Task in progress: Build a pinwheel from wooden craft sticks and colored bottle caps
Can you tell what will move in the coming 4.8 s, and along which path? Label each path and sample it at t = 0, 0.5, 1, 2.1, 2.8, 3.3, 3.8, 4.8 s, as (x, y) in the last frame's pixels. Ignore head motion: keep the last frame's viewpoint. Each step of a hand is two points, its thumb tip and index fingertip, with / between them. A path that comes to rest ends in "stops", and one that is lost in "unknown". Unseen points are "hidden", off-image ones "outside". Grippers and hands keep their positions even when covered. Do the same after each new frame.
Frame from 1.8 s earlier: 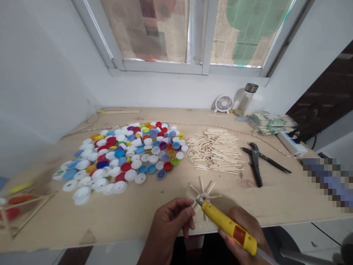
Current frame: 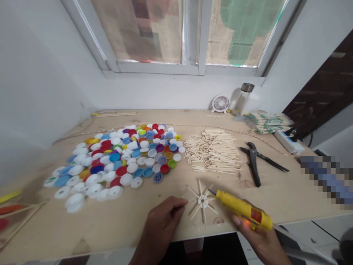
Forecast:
yellow hot glue gun: (244, 209) (244, 205) (243, 205) (243, 206) (243, 205) (241, 209) (237, 211) (228, 214)
left hand: (184, 209)/(188, 208) (187, 205)/(194, 206) (189, 206)/(194, 207) (189, 206)/(195, 204) (209, 228)/(207, 199) (187, 219)/(190, 217) (189, 213)/(191, 216) (190, 210)/(195, 208)
right hand: (234, 217)/(233, 212) (233, 211)/(238, 219) (233, 211)/(233, 213) (233, 213)/(233, 213) (233, 212)/(230, 207) (233, 218)/(231, 213) unknown

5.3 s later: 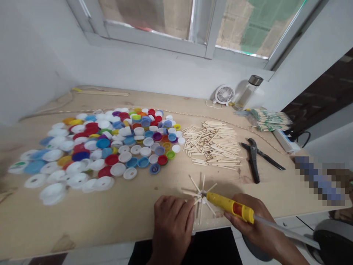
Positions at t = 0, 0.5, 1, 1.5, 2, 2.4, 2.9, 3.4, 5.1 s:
yellow hot glue gun: (232, 210) (234, 209) (233, 214) (232, 213) (234, 209) (229, 208) (227, 212) (233, 208) (298, 187)

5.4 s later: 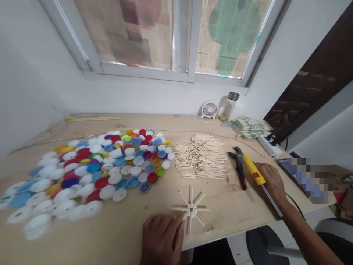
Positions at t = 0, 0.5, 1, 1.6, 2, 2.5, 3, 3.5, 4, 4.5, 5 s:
white bottle cap with a hole: (120, 195) (120, 195) (120, 195) (120, 195) (120, 195) (120, 195) (116, 198) (180, 234) (192, 241) (194, 213) (190, 211)
white bottle cap with a hole: (93, 208) (93, 208) (93, 208) (87, 212) (75, 218) (75, 233) (79, 231) (82, 229) stops
left hand: (178, 222)/(184, 219) (176, 223)/(184, 222) (160, 225)/(168, 219) (86, 217)/(81, 208) (77, 222)/(73, 217) (81, 232)/(85, 219) (114, 204)/(117, 206) (170, 249)/(178, 250) (183, 255)/(194, 244) (174, 233)/(179, 224) (174, 230)/(180, 222)
right hand: (255, 174)/(252, 168) (253, 177)/(247, 167) (253, 191)/(250, 178) (212, 217)/(206, 204) (212, 218)/(207, 206) (211, 217)/(206, 205) (213, 214)/(206, 205) (211, 231)/(202, 218) (198, 252)/(192, 245) (197, 219)/(193, 217) (192, 216)/(189, 215)

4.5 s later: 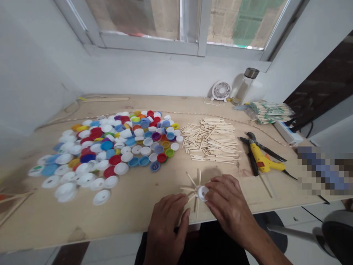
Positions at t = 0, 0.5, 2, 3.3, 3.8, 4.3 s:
left hand: (184, 209)/(189, 202) (184, 207)/(190, 201) (189, 201)/(194, 199) (191, 199)/(194, 188) (196, 196)/(199, 188) (198, 193)/(200, 187)
right hand: (207, 200)/(203, 197) (202, 196)/(199, 195) (199, 193)/(199, 189) (212, 202)/(204, 192) (213, 201)/(204, 188) (214, 200)/(205, 186)

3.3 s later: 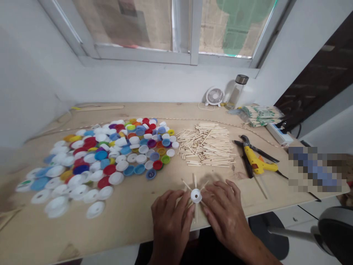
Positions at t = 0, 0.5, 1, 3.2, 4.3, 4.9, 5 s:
spoked wooden stick wheel: (196, 197) (198, 195) (199, 194) (171, 219) (148, 214) (163, 217) (168, 216)
white bottle cap with a hole: (196, 196) (198, 195) (199, 193) (175, 226) (150, 219) (165, 222) (169, 221)
left hand: (188, 205)/(190, 194) (192, 201)/(195, 194) (194, 199)/(196, 192) unknown
right hand: (208, 206)/(200, 197) (209, 206)/(200, 193) (211, 204)/(201, 191) (182, 227)/(176, 220) (186, 213)/(188, 189) (172, 221)/(180, 185) (173, 221)/(182, 186)

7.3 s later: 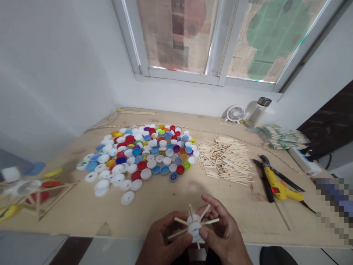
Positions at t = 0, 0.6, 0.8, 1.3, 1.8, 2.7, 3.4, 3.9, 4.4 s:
spoked wooden stick wheel: (194, 225) (194, 213) (192, 211) (174, 201) (164, 197) (166, 199) (166, 200) (168, 201) hidden
white bottle cap with a hole: (195, 231) (194, 218) (192, 216) (175, 205) (163, 202) (165, 203) (166, 204) (167, 205) hidden
red bottle cap: (180, 169) (180, 169) (180, 169) (180, 169) (179, 170) (194, 176) (193, 176) (196, 186) (196, 185)
left hand: (194, 238)/(194, 224) (194, 225)/(194, 212) (193, 219)/(191, 211) (175, 204)/(172, 199) (163, 199)/(163, 195) (164, 201)/(163, 195) (164, 201)/(163, 195) (164, 202)/(163, 198) unknown
right hand: (202, 232)/(202, 199) (201, 219)/(203, 192) (199, 217)/(201, 190) (198, 191)/(197, 179) (180, 174)/(180, 173) (200, 181)/(197, 180) (196, 180)/(195, 176) (198, 190)/(196, 183) (287, 196)/(283, 183)

